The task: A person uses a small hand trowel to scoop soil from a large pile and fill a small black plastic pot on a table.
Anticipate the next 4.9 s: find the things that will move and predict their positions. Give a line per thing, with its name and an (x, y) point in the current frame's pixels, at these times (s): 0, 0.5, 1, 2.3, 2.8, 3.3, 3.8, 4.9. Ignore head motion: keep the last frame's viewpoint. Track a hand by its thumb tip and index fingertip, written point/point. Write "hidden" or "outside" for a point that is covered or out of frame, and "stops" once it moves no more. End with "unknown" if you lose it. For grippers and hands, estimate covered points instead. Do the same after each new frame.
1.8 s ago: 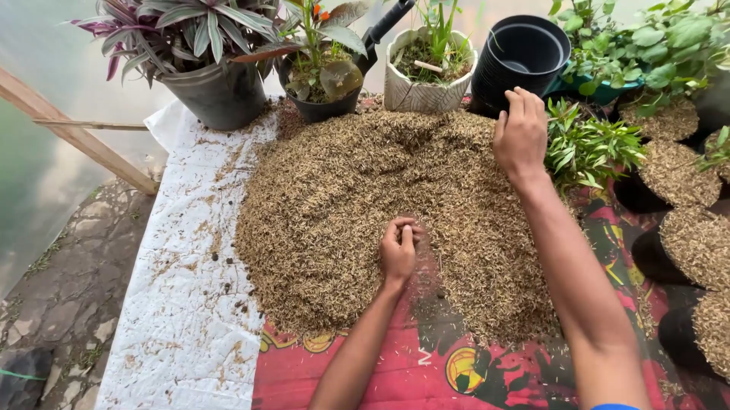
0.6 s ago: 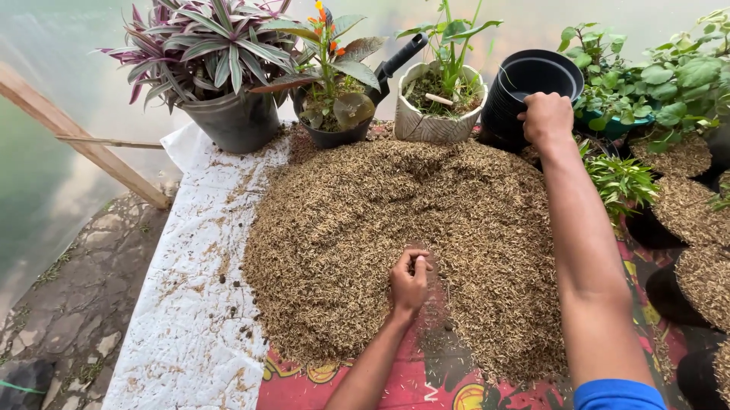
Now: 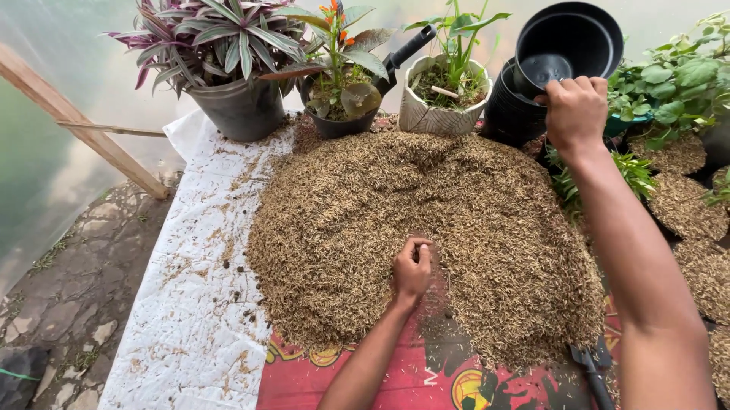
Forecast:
small black plastic pot: (567, 50) (464, 206) (434, 247) (433, 231) stops
black hand trowel: (591, 366) (591, 366) (591, 366) (591, 366) (591, 363) (595, 363) (645, 344) (470, 319)
left hand: (424, 246)/(431, 244) (412, 261)/(420, 251) (413, 270)/(406, 264) (437, 261)/(420, 243) (450, 266)/(414, 235) (448, 268)/(412, 233) (445, 266)/(412, 234) (445, 267)/(408, 227)
right hand: (529, 88)/(548, 94) (460, 244)/(469, 247) (432, 282)/(440, 283) (436, 263)/(430, 255) (582, 365)/(621, 371) (584, 374)/(608, 372) (632, 372)/(663, 374) (477, 338)/(486, 336)

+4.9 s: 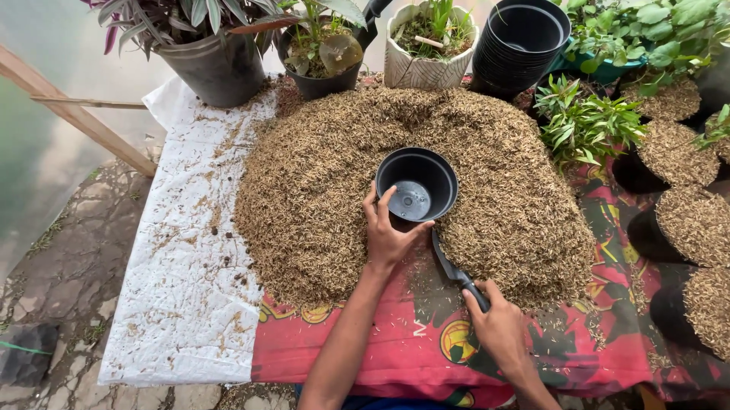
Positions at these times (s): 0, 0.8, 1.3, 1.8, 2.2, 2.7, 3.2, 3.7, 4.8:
black hand trowel: (457, 274) (496, 259) (461, 215) (454, 197) (451, 199) (439, 192) (433, 202) (473, 206) (458, 258)
left hand: (432, 224)/(394, 186) (431, 224)/(376, 181) stops
right hand: (465, 294)/(474, 292) (508, 281)/(512, 267) (475, 230)/(476, 217) (465, 210)/(464, 204) (463, 211)/(464, 205) (451, 205)/(450, 197) (442, 215)/(442, 207) (488, 225)/(484, 213) (470, 278)/(477, 262)

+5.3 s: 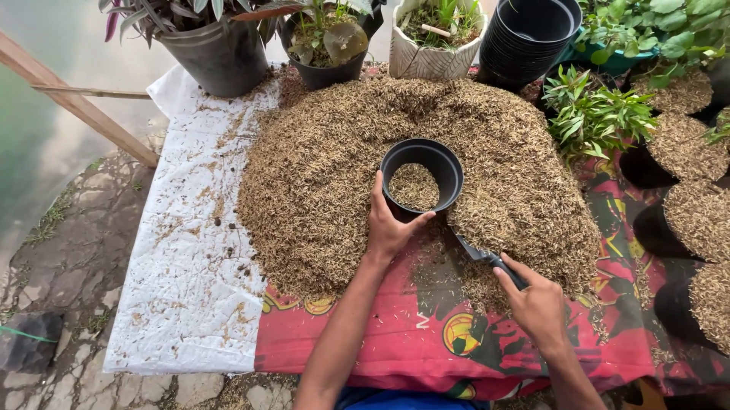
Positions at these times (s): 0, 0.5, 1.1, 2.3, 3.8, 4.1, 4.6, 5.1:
black hand trowel: (484, 254) (501, 223) (467, 179) (445, 180) (450, 191) (442, 186) (449, 182) (452, 188)
right hand: (497, 275)/(504, 256) (516, 244)/(523, 227) (486, 197)/(481, 184) (458, 193)/(457, 185) (463, 203)/(469, 200) (453, 200)/(454, 193) (460, 200)/(464, 194) (459, 203)/(465, 200)

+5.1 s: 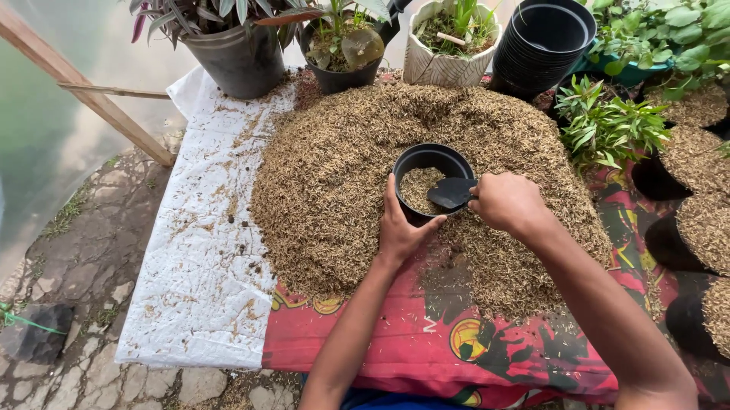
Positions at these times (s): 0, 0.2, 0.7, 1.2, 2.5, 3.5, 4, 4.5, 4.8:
black hand trowel: (462, 192) (456, 189) (456, 190) (451, 199) (472, 257) (513, 235) (477, 192) (494, 277) (473, 253)
right hand: (469, 207)/(475, 205) (467, 207)/(468, 200) (465, 208)/(466, 200) (459, 211)/(461, 207) (480, 277)/(485, 262) (518, 262)/(525, 245) (488, 219)/(486, 202) (508, 309)/(514, 292) (482, 273)/(489, 262)

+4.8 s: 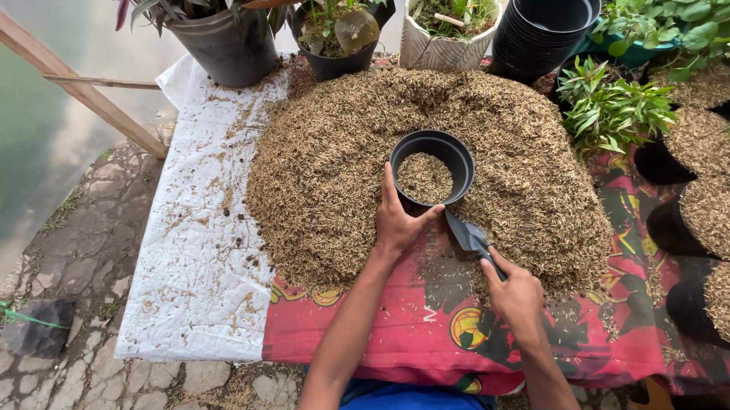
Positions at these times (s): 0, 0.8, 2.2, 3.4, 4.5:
black hand trowel: (474, 243) (511, 214) (450, 189) (471, 182) (447, 182)
right hand: (484, 263)/(491, 251) (523, 242)/(532, 224) (464, 205)/(461, 195) (486, 190)/(491, 187) (460, 194)/(459, 185)

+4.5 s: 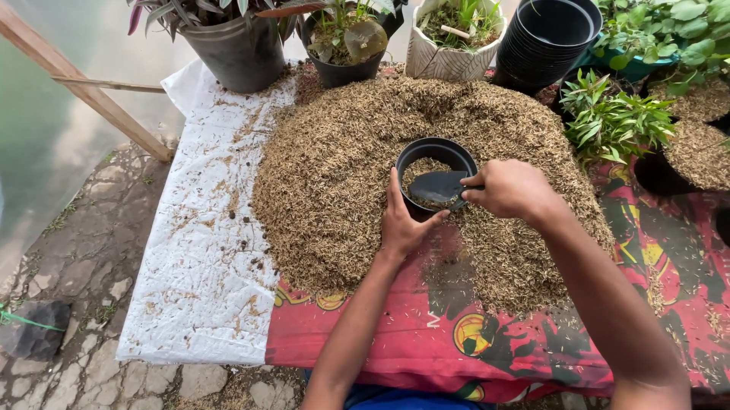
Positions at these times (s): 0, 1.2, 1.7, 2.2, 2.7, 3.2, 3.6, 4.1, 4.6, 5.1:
black hand trowel: (452, 189) (461, 195) (453, 197) (474, 180) (460, 191) (449, 193) (492, 205) (499, 286) (469, 241) (499, 238)
right hand: (465, 201)/(463, 193) (473, 207)/(473, 201) (467, 206)/(466, 200) (484, 193)/(492, 192) (470, 206)/(472, 200) (459, 206)/(461, 199) (511, 224)/(509, 208) (516, 309)/(515, 293) (479, 260)/(482, 246) (507, 265)/(515, 249)

